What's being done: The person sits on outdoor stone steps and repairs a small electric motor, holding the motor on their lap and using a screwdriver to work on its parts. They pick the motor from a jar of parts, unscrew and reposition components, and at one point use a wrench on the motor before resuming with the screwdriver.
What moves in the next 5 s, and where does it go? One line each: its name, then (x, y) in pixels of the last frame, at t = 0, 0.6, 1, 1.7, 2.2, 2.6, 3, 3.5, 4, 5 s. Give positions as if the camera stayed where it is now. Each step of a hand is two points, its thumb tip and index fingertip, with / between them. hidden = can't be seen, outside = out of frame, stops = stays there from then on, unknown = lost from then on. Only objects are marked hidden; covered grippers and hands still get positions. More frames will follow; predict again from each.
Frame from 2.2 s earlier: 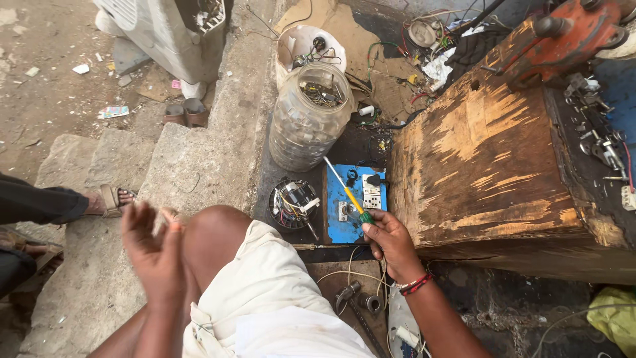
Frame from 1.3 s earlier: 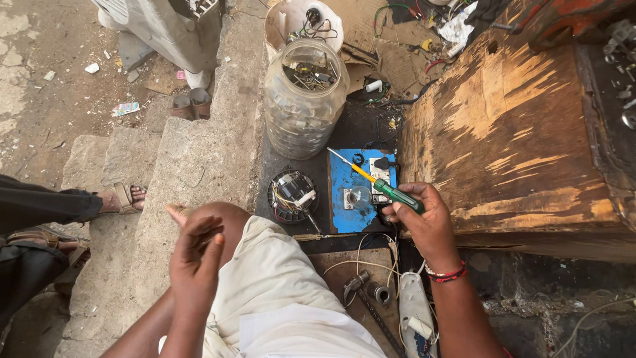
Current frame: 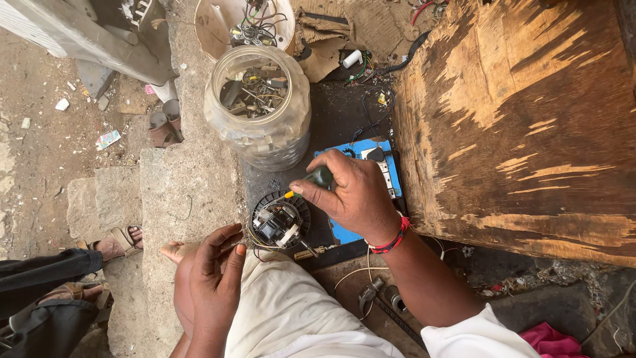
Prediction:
green and yellow screwdriver: (306, 185) (293, 178) (285, 171) (291, 171) (257, 175) (258, 185) (255, 184) (260, 181) (262, 180) (230, 192)
claw hammer with ribbed metal handle: (388, 309) (388, 309) (388, 309) (388, 309) (388, 309) (391, 318) (388, 311) (390, 303) (397, 311) (353, 271)
long white power strip: (446, 352) (446, 352) (446, 352) (446, 352) (446, 352) (446, 352) (446, 338) (473, 299) stops
left hand: (241, 248)/(233, 228) (257, 233)/(240, 207) (283, 198)/(271, 167) (302, 179)/(298, 146) (284, 172)/(278, 157) (285, 182)/(278, 173) (282, 182)/(275, 173) (283, 180)/(279, 172) (285, 180)/(281, 172) (259, 178)/(251, 164)
right hand: (294, 187)/(316, 171) (265, 189)/(297, 173) (263, 184)/(293, 166) (271, 189)/(297, 165) (380, 245)/(384, 231) (410, 341)/(415, 332) (400, 340)/(403, 325) (397, 331)/(401, 321) (396, 337)/(403, 330) (360, 288)/(359, 281)

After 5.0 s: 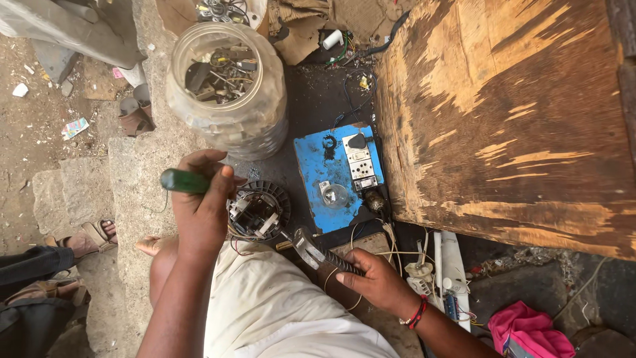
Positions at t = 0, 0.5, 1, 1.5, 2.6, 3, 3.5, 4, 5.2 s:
green and yellow screwdriver: (197, 184) (210, 182) (219, 169) (232, 155) (234, 156) (232, 160) (234, 166) (228, 180) (242, 206)
claw hammer with ribbed metal handle: (334, 260) (339, 235) (333, 237) (271, 184) (250, 161) (268, 167) (366, 258) (343, 296) (348, 290)
left hand: (229, 169)/(219, 154) (243, 166)/(235, 154) (247, 159)/(238, 147) (257, 152)/(245, 135) (252, 153)/(246, 144) (251, 154)/(244, 144) (256, 165)/(249, 162) (253, 171)/(245, 168) (279, 226)/(236, 180)
right hand: (340, 277)/(339, 271) (345, 253)/(353, 249) (339, 256)/(341, 243) (310, 194)/(323, 164) (282, 183)/(295, 159) (293, 194)/(305, 168) (371, 277)/(375, 286) (338, 307)/(353, 320) (230, 198)/(253, 188)

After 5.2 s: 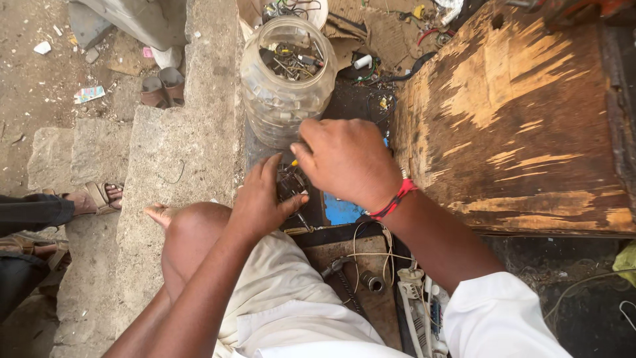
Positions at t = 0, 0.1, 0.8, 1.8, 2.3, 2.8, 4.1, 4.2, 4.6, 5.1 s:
green and yellow screwdriver: (301, 159) (300, 158) (295, 149) (313, 150) (304, 149) (300, 152) (265, 158) (259, 162) (255, 158) (254, 167)
small black electric motor with wires: (289, 185) (288, 183) (277, 182) (278, 181) (282, 182) (281, 181) (258, 188) (257, 189) (251, 191) (250, 192)
left hand: (306, 199)/(275, 151) (307, 199)/(271, 153) (294, 213)/(265, 167) (293, 213)/(270, 164) (293, 217)/(273, 167) (292, 215)/(272, 165) (282, 208)/(248, 176) (278, 208)/(251, 179) (278, 215)/(258, 182) (281, 226)/(267, 194)
right hand: (293, 150)/(313, 146) (297, 148)/(316, 143) (300, 154)/(320, 135) (316, 150)/(344, 140) (307, 153)/(323, 139) (308, 161)/(318, 148) (282, 158)/(284, 140) (274, 161)/(278, 145) (270, 158)/(275, 142) (266, 165)/(273, 150)

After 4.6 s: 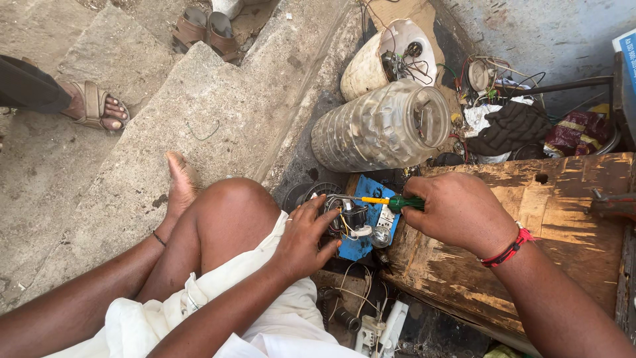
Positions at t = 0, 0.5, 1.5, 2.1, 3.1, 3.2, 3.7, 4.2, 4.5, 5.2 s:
green and yellow screwdriver: (385, 201) (378, 207) (368, 209) (365, 208) (349, 207) (347, 206) (345, 205) (351, 209) (398, 212) (427, 265)
small black electric motor with wires: (343, 217) (340, 217) (332, 215) (336, 214) (338, 214) (337, 214) (336, 214) (334, 216) (340, 220) (347, 229)
left hand: (339, 243)/(337, 207) (336, 254)/(340, 221) (321, 214)/(318, 201) (337, 239)/(321, 188) (340, 236)/(327, 191) (340, 236)/(327, 191) (339, 238)/(326, 191) (337, 239)/(328, 191) (343, 244)/(331, 190) (361, 250)/(338, 198)
right hand: (407, 211)/(410, 199) (398, 214)/(405, 203) (390, 218)/(399, 209) (382, 214)/(395, 205) (364, 215)/(373, 205) (361, 215)/(371, 207) (369, 223)/(374, 215) (375, 225)/(380, 218) (417, 226)/(426, 216) (448, 279)/(451, 271)

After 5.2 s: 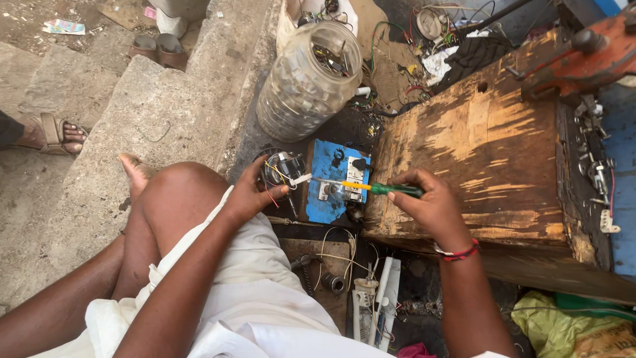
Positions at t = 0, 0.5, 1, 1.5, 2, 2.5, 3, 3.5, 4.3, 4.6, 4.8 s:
green and yellow screwdriver: (370, 187) (361, 179) (352, 171) (348, 170) (341, 168) (344, 167) (347, 166) stops
right hand: (391, 195)/(395, 186) (371, 173)/(381, 164) (361, 166)/(372, 156) (354, 163)/(367, 153) (339, 155)/(356, 149) (343, 150)/(360, 153) (352, 151)/(363, 155) stops

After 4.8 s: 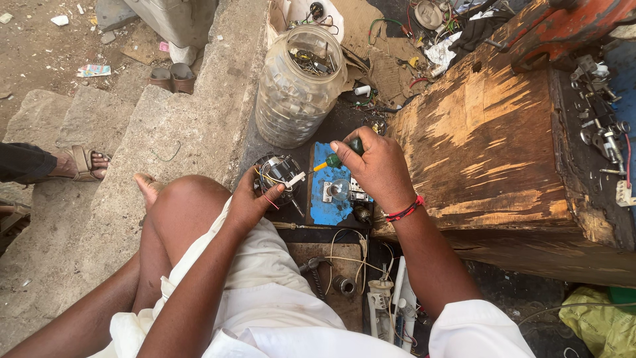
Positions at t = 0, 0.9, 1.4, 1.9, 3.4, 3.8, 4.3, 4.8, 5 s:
green and yellow screwdriver: (331, 161) (327, 162) (325, 164) (323, 165) (347, 169) (349, 171) (339, 174) (357, 159) (368, 187)
small black electric motor with wires: (278, 176) (278, 176) (278, 175) (278, 171) (291, 169) (293, 173) (287, 170) (272, 169) (273, 170)
left hand: (290, 178)/(264, 155) (291, 177)/(264, 154) (295, 182)/(259, 155) (296, 193)/(265, 141) (292, 193)/(275, 145) (291, 199)/(277, 152) (291, 189)/(273, 142) (290, 190)/(260, 139) (286, 196)/(245, 140)
right hand: (334, 145)/(347, 148) (328, 145)/(343, 148) (324, 148)/(340, 152) (325, 160)/(339, 159) (355, 168)/(363, 168) (360, 172)/(364, 168) (359, 185)/(364, 179) (376, 174)/(379, 164) (383, 204)/(384, 194)

